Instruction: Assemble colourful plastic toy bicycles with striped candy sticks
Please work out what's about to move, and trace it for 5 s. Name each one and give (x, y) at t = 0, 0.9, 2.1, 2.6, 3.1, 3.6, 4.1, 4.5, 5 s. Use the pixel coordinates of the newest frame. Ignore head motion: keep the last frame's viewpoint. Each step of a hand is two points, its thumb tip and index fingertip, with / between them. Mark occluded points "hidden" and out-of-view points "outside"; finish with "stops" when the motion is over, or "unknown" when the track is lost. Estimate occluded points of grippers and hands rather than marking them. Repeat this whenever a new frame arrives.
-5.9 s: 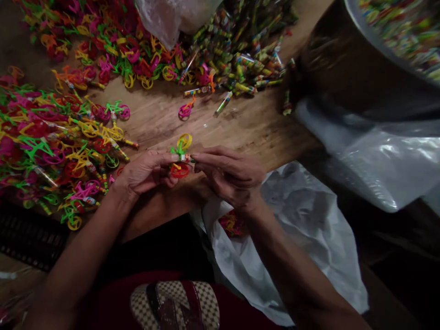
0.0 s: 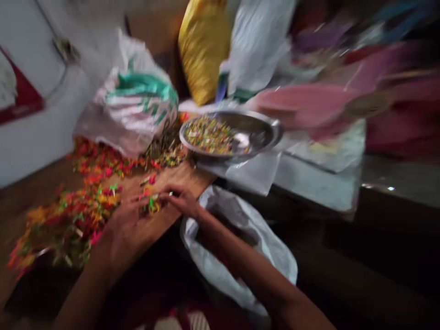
striped candy stick: (164, 195) (153, 199) hidden hidden hidden hidden hidden hidden hidden
striped candy stick: hidden (147, 182) (147, 182) (147, 182) (148, 180) (150, 184) (153, 187) (156, 186) (153, 189)
green toy bicycle with yellow and pink wheels: hidden hidden hidden hidden (126, 184) (144, 190) (147, 192) (141, 188) (148, 192)
right hand: (158, 200)/(160, 203) (156, 199)/(155, 201) (153, 185)/(150, 186) (148, 184)/(146, 186) (146, 181)/(146, 184) (144, 185)/(148, 191) (150, 189)/(149, 189) (149, 186)/(151, 189) (154, 189)/(152, 191)

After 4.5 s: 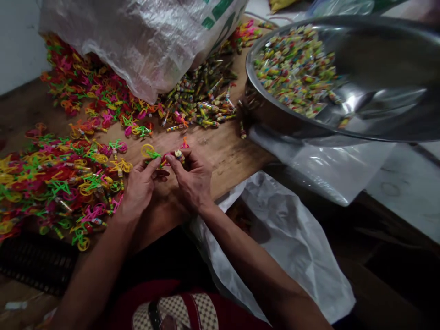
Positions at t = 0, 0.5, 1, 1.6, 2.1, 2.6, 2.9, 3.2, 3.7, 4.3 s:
striped candy stick: (179, 156) (175, 161) (177, 179) (171, 184) hidden hidden hidden hidden hidden hidden
green toy bicycle with yellow and pink wheels: (153, 156) (165, 166) (171, 178) (164, 183) (30, 142) hidden hidden hidden hidden hidden
green toy bicycle with red and yellow wheels: hidden hidden hidden hidden hidden (154, 141) (142, 131) (142, 138) (149, 153) (153, 160)
striped candy stick: (175, 128) (175, 128) (175, 128) (175, 128) hidden hidden hidden hidden (158, 147) (162, 157)
left hand: (166, 160)/(160, 160) (171, 170)/(169, 171) (174, 182)/(173, 185) (167, 185)/(161, 193) (60, 138)/(60, 131) (147, 144)/(153, 140) (149, 138)/(148, 140) (150, 139)/(146, 141) (146, 151)/(149, 152) (149, 159)/(155, 158)
right hand: (168, 155)/(170, 158) (178, 163)/(172, 163) (179, 179)/(175, 181) (172, 185)/(167, 169) (157, 128)/(151, 128) (159, 145)/(155, 142) (170, 129)/(165, 130) (173, 131)/(169, 136) (166, 148)/(160, 148) (166, 156)/(162, 155)

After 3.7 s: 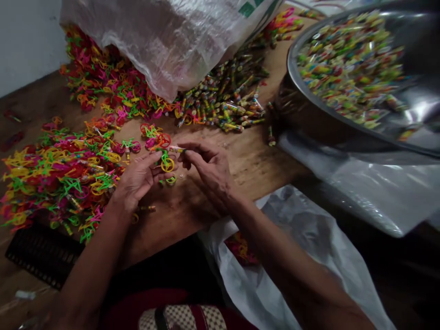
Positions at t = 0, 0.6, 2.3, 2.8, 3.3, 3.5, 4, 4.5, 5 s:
green toy bicycle with red and yellow wheels: (166, 155) (169, 163) (26, 155) hidden hidden hidden hidden hidden hidden
striped candy stick: (177, 148) (180, 160) hidden hidden hidden hidden hidden hidden hidden
green toy bicycle with red and pink wheels: (151, 138) (151, 138) (151, 138) (151, 142) (151, 145) (165, 158) (178, 158) (180, 176) (158, 147)
yellow toy bicycle: hidden hidden hidden (155, 132) (172, 146) (181, 157) (187, 171) (189, 171) (191, 172)
left hand: (163, 153)/(166, 153) (165, 161)/(172, 160) (49, 153)/(30, 137) (156, 141)/(156, 136) (159, 156)/(156, 142) (161, 164)/(162, 154) (164, 158)/(166, 154) (179, 180)/(175, 187) (159, 151)/(158, 154)
right hand: (186, 151)/(179, 151) (186, 160)/(180, 159) (170, 177)/(160, 174) (159, 140)/(159, 137) (184, 146)/(182, 143) (189, 161)/(190, 158) (192, 156)/(183, 152) (186, 174)/(179, 161) (181, 118)/(178, 122)

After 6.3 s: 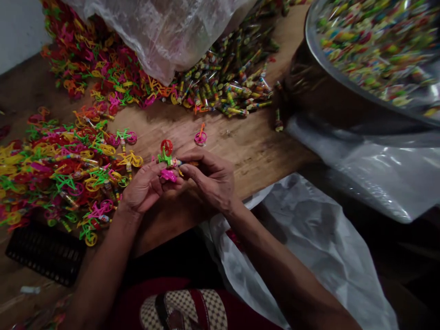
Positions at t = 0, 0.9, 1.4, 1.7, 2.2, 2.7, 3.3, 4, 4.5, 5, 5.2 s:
orange toy bicycle piece with pink wheel: (201, 137) (201, 137) (201, 137) (201, 137) (201, 137) (201, 137) (201, 137) (201, 137) (287, 222) hidden hidden
green and pink toy bicycle piece: (164, 169) (164, 169) (164, 169) (164, 169) (164, 169) (164, 169) (164, 169) (164, 169) (164, 169) (243, 192) (280, 203)
yellow toy bicycle: (189, 163) (189, 163) (189, 163) (175, 147) (171, 162) (180, 166) (176, 172) hidden hidden hidden hidden
striped candy stick: hidden hidden hidden hidden (191, 158) (190, 167) (187, 174) hidden hidden hidden hidden
right hand: (181, 166)/(175, 164) (230, 149)/(223, 143) (244, 111)/(238, 114) (232, 101)/(234, 109) (186, 163)/(187, 160) (195, 164)/(190, 165) (191, 171)/(187, 175) (205, 135)/(195, 126) (292, 211)/(268, 203) (169, 183)/(162, 170) (243, 215)/(241, 207)

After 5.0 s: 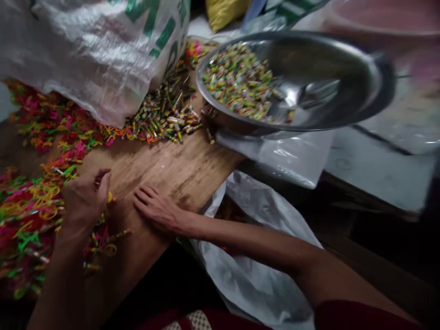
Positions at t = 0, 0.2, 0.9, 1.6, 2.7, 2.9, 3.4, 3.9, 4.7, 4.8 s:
green and pink toy bicycle piece: (193, 202) (220, 205) hidden hidden hidden hidden hidden hidden hidden hidden
pink toy bicycle with yellow and orange wheels: hidden hidden (142, 164) (153, 194) hidden hidden hidden hidden hidden hidden
striped candy stick: hidden hidden (172, 141) (171, 169) (178, 148) (148, 155) (143, 163) (144, 164) (139, 172) (141, 175)
green toy bicycle with pink and yellow wheels: hidden hidden hidden hidden hidden hidden hidden (119, 155) (131, 166) (133, 170)
striped candy stick: hidden hidden hidden (161, 155) (161, 155) (161, 155) (161, 155) (156, 159) (153, 166) (154, 170)
left hand: (112, 174)/(113, 171) (140, 153)/(141, 152) (145, 168)/(142, 166) (135, 187)/(129, 177) (187, 196)/(188, 200) (117, 180)/(117, 182) (112, 144)/(105, 142) (107, 152)/(108, 153) (131, 177)/(133, 172) (134, 181)/(136, 176)
right hand: (143, 211)/(136, 200) (206, 223)/(206, 216) (176, 149)/(169, 143) (168, 173)/(169, 177) (174, 155)/(172, 151) (148, 159)/(148, 159) (143, 168)/(145, 172) (148, 163)/(151, 168) (143, 175)/(143, 176) (147, 173)/(145, 171)

